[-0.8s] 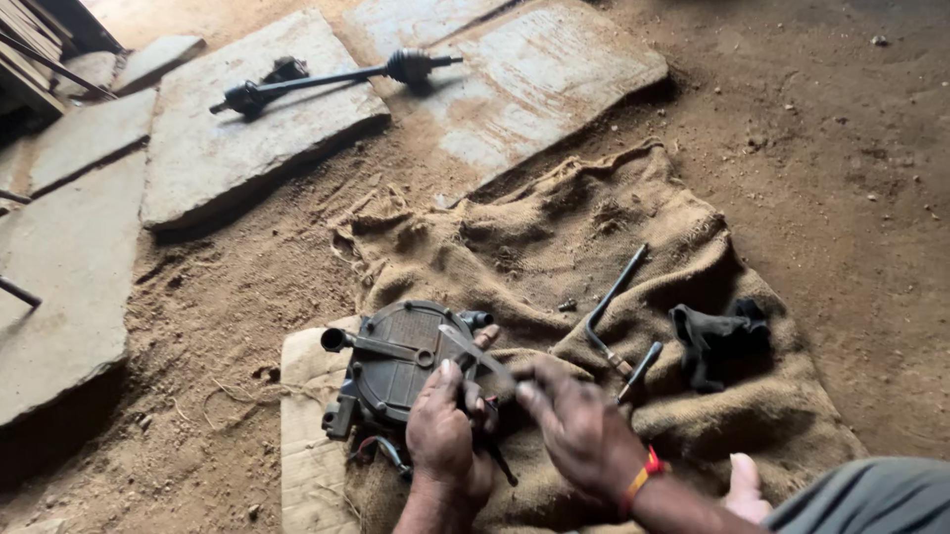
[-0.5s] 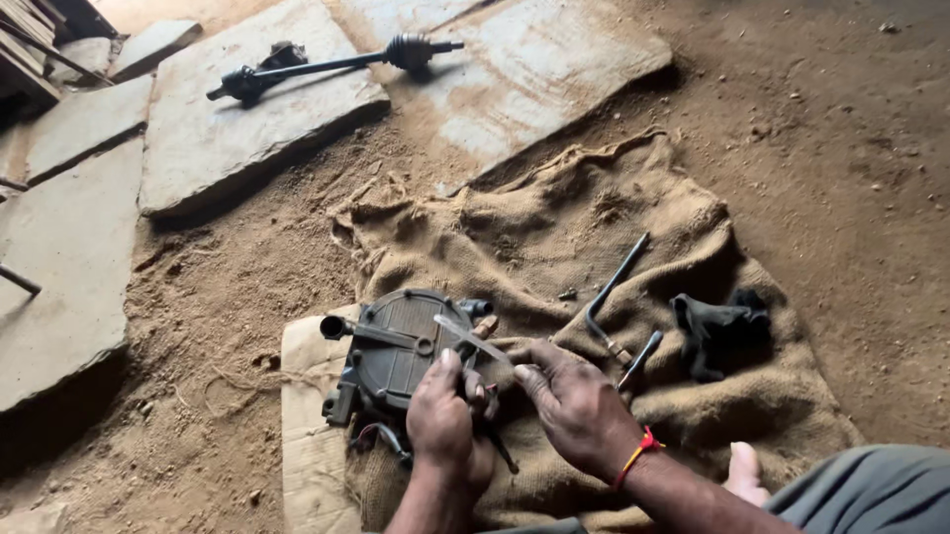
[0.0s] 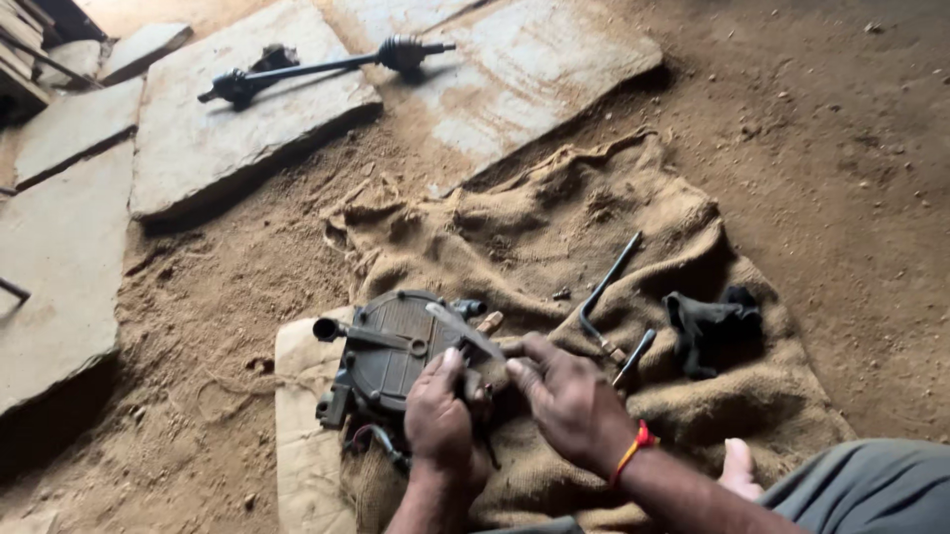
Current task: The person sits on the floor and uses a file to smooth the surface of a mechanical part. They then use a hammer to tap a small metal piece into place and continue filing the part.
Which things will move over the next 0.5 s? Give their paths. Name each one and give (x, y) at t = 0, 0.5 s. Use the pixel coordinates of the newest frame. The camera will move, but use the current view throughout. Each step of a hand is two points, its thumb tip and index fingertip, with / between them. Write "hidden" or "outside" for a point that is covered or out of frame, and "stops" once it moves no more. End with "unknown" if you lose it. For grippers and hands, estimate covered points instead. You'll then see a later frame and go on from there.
left hand: (447, 357)/(468, 355) (472, 359)/(474, 357)

